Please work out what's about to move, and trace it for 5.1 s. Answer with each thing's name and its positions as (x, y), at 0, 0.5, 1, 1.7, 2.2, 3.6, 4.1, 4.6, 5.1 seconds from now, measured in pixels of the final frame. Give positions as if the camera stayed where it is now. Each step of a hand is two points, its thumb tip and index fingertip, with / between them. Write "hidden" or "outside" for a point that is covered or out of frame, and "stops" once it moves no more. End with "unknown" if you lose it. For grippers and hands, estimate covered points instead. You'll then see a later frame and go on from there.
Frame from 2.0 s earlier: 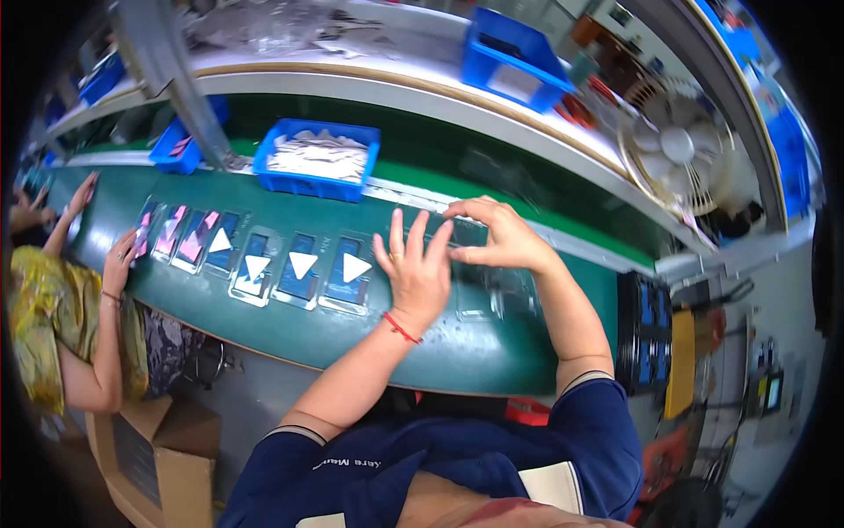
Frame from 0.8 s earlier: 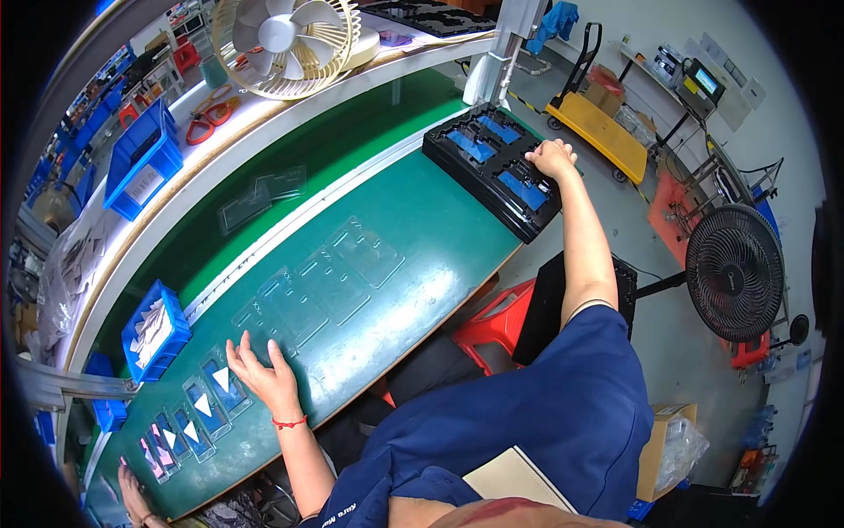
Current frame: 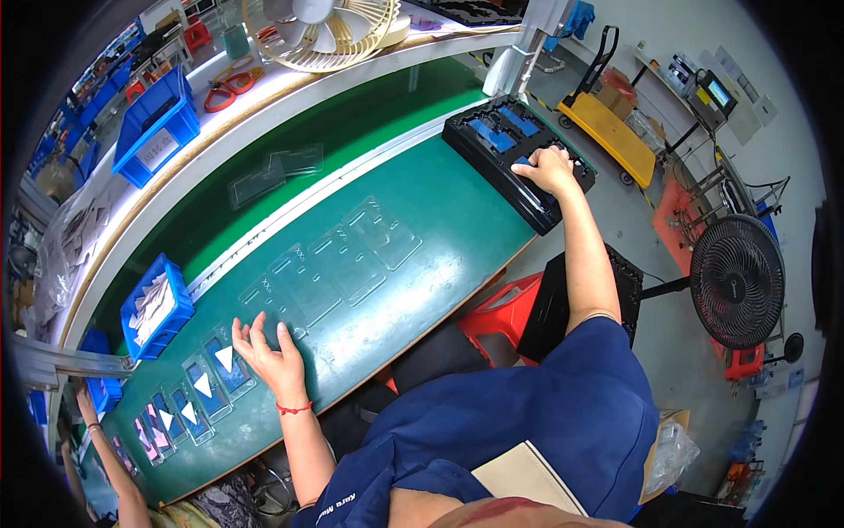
blue phone screen: hidden hidden hidden hidden (275, 316) (246, 340) stops
blue phone screen: (525, 166) hidden hidden hidden hidden (271, 315) stops
blue phone screen: (518, 120) (518, 110) hidden hidden (271, 371) (347, 256) (315, 290) stops
blue phone screen: (493, 135) (493, 135) (490, 132) (392, 200) (254, 373) (269, 341) (343, 239) (360, 265) (355, 271)
left hand: (279, 329)/(261, 316) (279, 331)/(264, 319) (279, 332)/(264, 321) (330, 317)/(312, 298) (289, 368)/(274, 337) (304, 324)/(293, 310) (324, 314)/(288, 285) (152, 317)/(148, 301) (149, 312)/(148, 304)
right hand: (515, 172)/(534, 168) (510, 117)/(530, 118) (492, 119)/(516, 103) (399, 173)/(410, 158) (269, 299)/(265, 289) (348, 245)/(341, 221) (364, 225)/(365, 206) (382, 258)/(378, 231) (380, 262)/(376, 236)

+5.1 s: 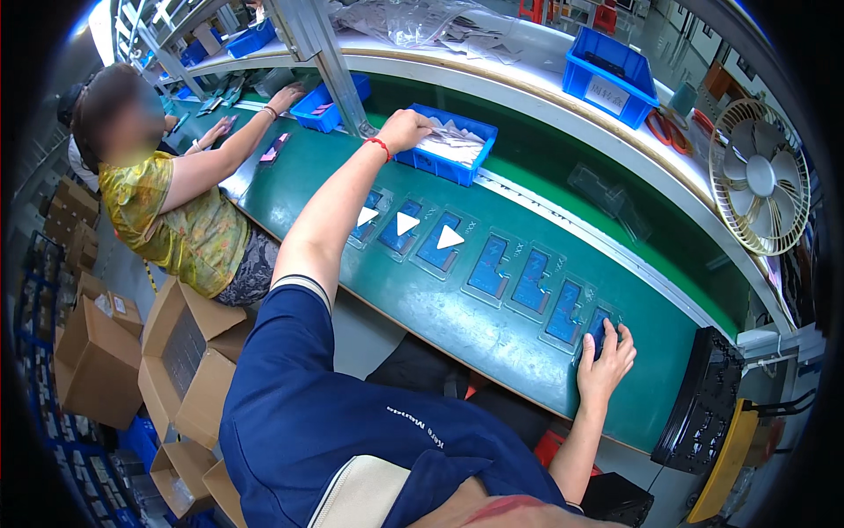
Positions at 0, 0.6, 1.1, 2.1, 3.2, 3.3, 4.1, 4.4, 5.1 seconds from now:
clear plastic blister tray: (491, 268) (491, 268) (491, 268) (491, 268) (491, 268) (491, 268) (491, 268) (491, 268) (349, 179)
clear plastic blister tray: (534, 282) (534, 282) (534, 282) (534, 282) (534, 282) (534, 282) (534, 282) (534, 282) (377, 190)
clear plastic blister tray: (566, 312) (566, 312) (566, 312) (566, 312) (566, 312) (566, 312) (566, 312) (566, 312) (398, 214)
clear plastic blister tray: (600, 330) (600, 330) (600, 330) (600, 330) (600, 330) (600, 330) (600, 330) (607, 331) (431, 235)
blue phone screen: (488, 265) (488, 265) (488, 265) (488, 265) (488, 265) (488, 265) (488, 265) (488, 265) (349, 175)
blue phone screen: (531, 280) (531, 280) (531, 280) (531, 280) (531, 280) (531, 280) (531, 280) (531, 280) (378, 188)
blue phone screen: (563, 310) (563, 310) (563, 310) (563, 310) (563, 310) (563, 310) (563, 310) (563, 310) (400, 212)
blue phone screen: (597, 331) (600, 332) (602, 332) (602, 332) (602, 332) (602, 332) (602, 332) (604, 330) (433, 233)
white triangular piece: hidden (464, 178) (487, 269) stops
white triangular piece: hidden hidden hidden hidden (538, 278) (538, 279) (527, 281) (527, 281) (377, 194)
white triangular piece: hidden hidden hidden hidden hidden hidden (561, 315) (561, 315) (395, 220)
white triangular piece: hidden hidden hidden hidden hidden hidden (594, 321) (595, 335) (431, 234)
bunch of white triangular pieces: hidden hidden (458, 143) (473, 160) (529, 268) (529, 270) (498, 203) (454, 144) hidden
left hand: (427, 133)/(431, 128) (459, 180)/(460, 182) (454, 148)/(456, 136) (468, 148)/(477, 154) (531, 268)/(534, 265) (533, 269)/(536, 266) (503, 201)/(502, 199) (464, 154)/(457, 138) (376, 194)/(369, 177)
right hand: (590, 338)/(609, 323) (570, 309)/(589, 292) (561, 303)/(566, 301) (552, 293)/(555, 292) (541, 283)/(541, 281) (543, 285)/(543, 281) (592, 327)/(601, 317) (567, 363)/(600, 317) (420, 261)/(439, 213)

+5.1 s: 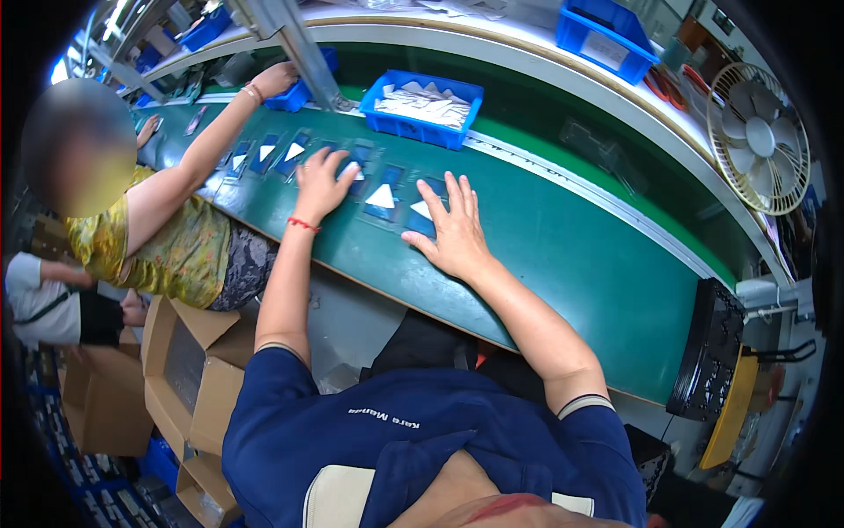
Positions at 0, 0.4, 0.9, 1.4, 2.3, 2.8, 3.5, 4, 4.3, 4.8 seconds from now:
clear plastic blister tray: (323, 161) (303, 164) stops
clear plastic blister tray: (356, 169) (335, 168) stops
clear plastic blister tray: (385, 194) (364, 189) stops
clear plastic blister tray: (423, 211) (405, 204) stops
blue phone screen: (323, 157) (305, 160) stops
blue phone screen: (356, 166) (335, 165) stops
blue phone screen: (385, 190) (364, 186) stops
blue phone screen: (425, 209) (405, 202) stops
white triangular piece: (356, 172) (332, 171) stops
white triangular piece: (381, 198) (361, 194) stops
white triangular piece: (422, 209) (404, 205) stops
black molded tray: (712, 351) (712, 351) (720, 355) (624, 495) (643, 453) (643, 453) (643, 453) (643, 453) (643, 453) hidden
clear plastic bag: hidden hidden hidden hidden hidden (333, 437) (359, 409) (344, 391) (342, 394) (325, 381)
left hand: (354, 172)/(344, 154) (456, 251)/(454, 227) (498, 283)/(503, 266) (498, 277)/(504, 259) (455, 309)/(454, 292) (323, 421)/(314, 422) (369, 389)/(358, 406) (342, 386)/(351, 389) (337, 396)/(342, 396) (333, 376)/(338, 374)
right hand: (414, 238)/(427, 185) (668, 313)/(694, 297) (703, 359)/(710, 358) (624, 465)/(625, 473) (517, 365)/(529, 341) (458, 327)/(443, 310) (435, 337)/(424, 322) (406, 355)/(408, 342) (363, 374)/(360, 359) (331, 395)/(318, 361)

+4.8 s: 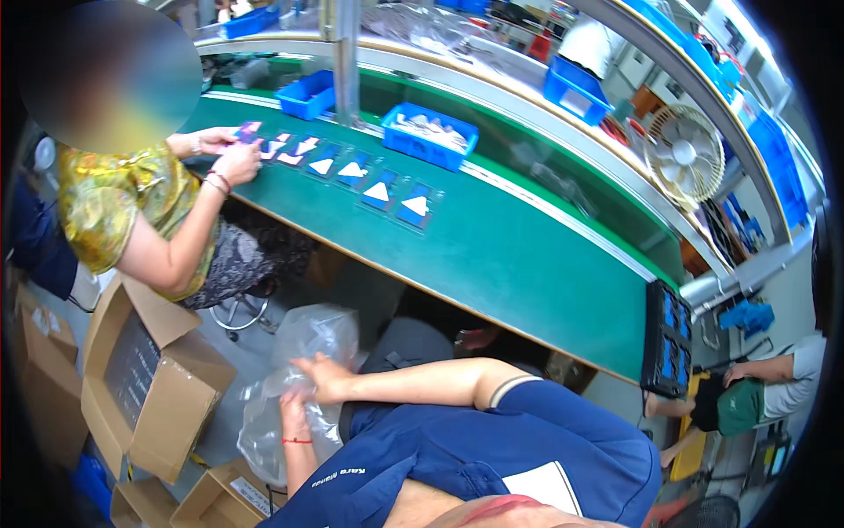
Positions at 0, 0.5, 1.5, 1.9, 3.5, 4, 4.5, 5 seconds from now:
clear plastic bag: (297, 389) (323, 384) (341, 373) (341, 377) (356, 359) (364, 366) (351, 362) (366, 341)
tall stack of clear trays: hidden hidden hidden hidden (353, 329) (365, 344) (448, 199) (533, 169)
left hand: (303, 389)/(308, 388) (329, 354)/(327, 341) (340, 327)/(334, 313) (343, 328)/(336, 314) (336, 357)/(335, 333) (299, 384)/(307, 370) (387, 225)/(380, 171) (520, 176)/(493, 164)
right hand: (306, 402)/(294, 364) (342, 359)/(330, 362) (375, 361)/(358, 359) (378, 362)/(354, 357) (371, 301)/(366, 302) (374, 296)/(367, 296) (382, 322)/(371, 316) (375, 322)/(368, 310)

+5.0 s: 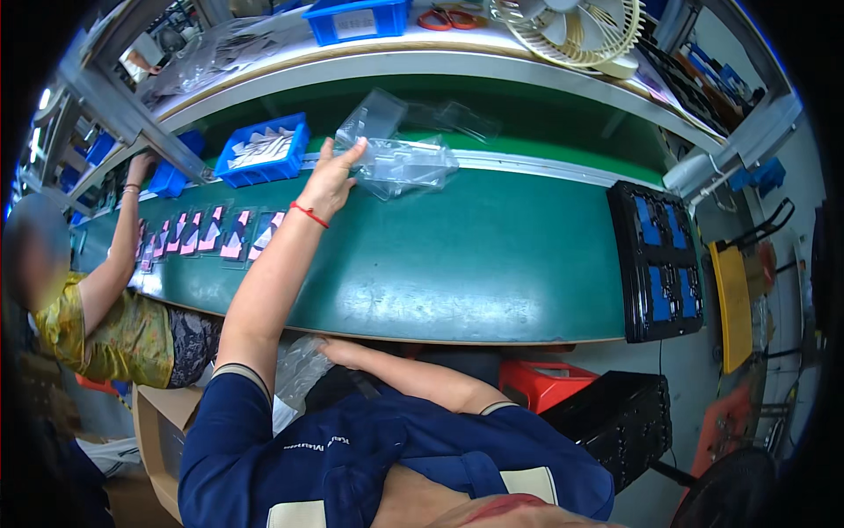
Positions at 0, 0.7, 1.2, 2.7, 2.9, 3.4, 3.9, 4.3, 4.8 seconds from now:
clear plastic bag: (298, 376) (296, 369) (295, 386) (233, 394) stops
thin stack of clear trays: hidden (452, 160) (452, 160) (450, 211) (428, 223) (407, 239) (400, 233) stops
clear plastic blister tray: hidden (563, 212) (563, 212) (563, 212) (563, 212) (567, 214) (508, 224) (517, 233) (584, 262)
left hand: (365, 141)/(344, 138) (308, 388)/(278, 350) (282, 402)/(280, 393) (348, 316)/(357, 290) (416, 235)/(413, 222) (396, 229)/(398, 237) (474, 248)/(478, 243) (501, 239)/(504, 243) (416, 207)/(419, 198)
right hand: (313, 347)/(308, 335) (303, 362)/(300, 356) (326, 383)/(310, 360) (476, 249)/(488, 212) (441, 264)/(466, 231) (562, 231)/(571, 218) (519, 248)/(521, 253) (539, 252)/(539, 255) (465, 242)/(489, 227)

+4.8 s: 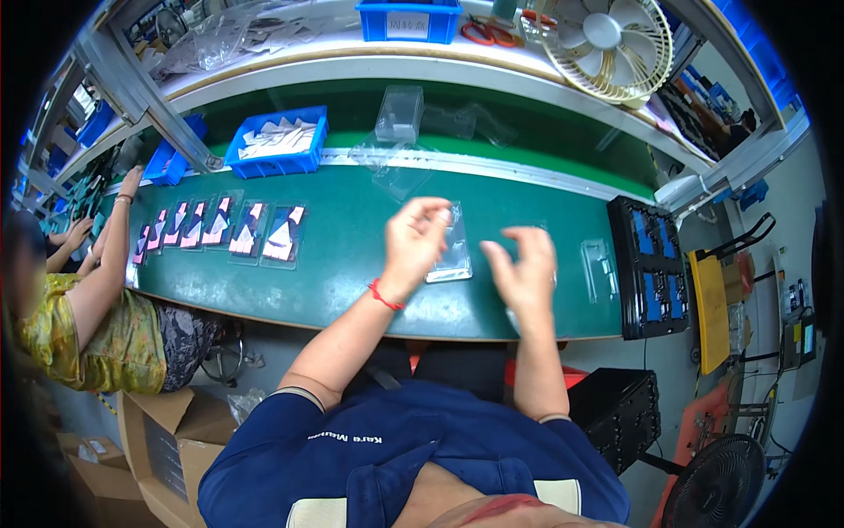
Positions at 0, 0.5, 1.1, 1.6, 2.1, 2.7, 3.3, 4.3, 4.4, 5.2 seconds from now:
thin stack of clear trays: (448, 244) (436, 234) (433, 247) (434, 249) (428, 254) (472, 264) (430, 258) (418, 252) stops
clear plastic blister tray: (597, 271) (597, 271) (597, 271) (597, 271) (597, 271) (599, 265) (550, 259) (550, 268) stops
clear plastic blister tray: hidden (532, 256) (532, 256) (532, 256) (532, 256) (565, 265) (514, 253) stops
clear plastic blister tray: (402, 176) (402, 176) (402, 176) (402, 176) (402, 176) (370, 188) (361, 190) stops
left hand: (447, 213)/(448, 205) (426, 233)/(426, 234) (427, 232)/(430, 232) (425, 231)/(427, 236) (427, 242)/(428, 237) (402, 248)/(405, 216) (453, 308)/(454, 274) (380, 245)/(373, 221) (379, 245)/(373, 221) (381, 247)/(373, 237)
right hand: (490, 248)/(511, 235) (434, 248)/(453, 230) (437, 252)/(449, 228) (442, 250)/(448, 234) (477, 248)/(501, 233) (575, 270)/(601, 259) (519, 267)/(551, 251) (650, 281)/(660, 286) (644, 280)/(657, 286) (656, 233)/(671, 239)

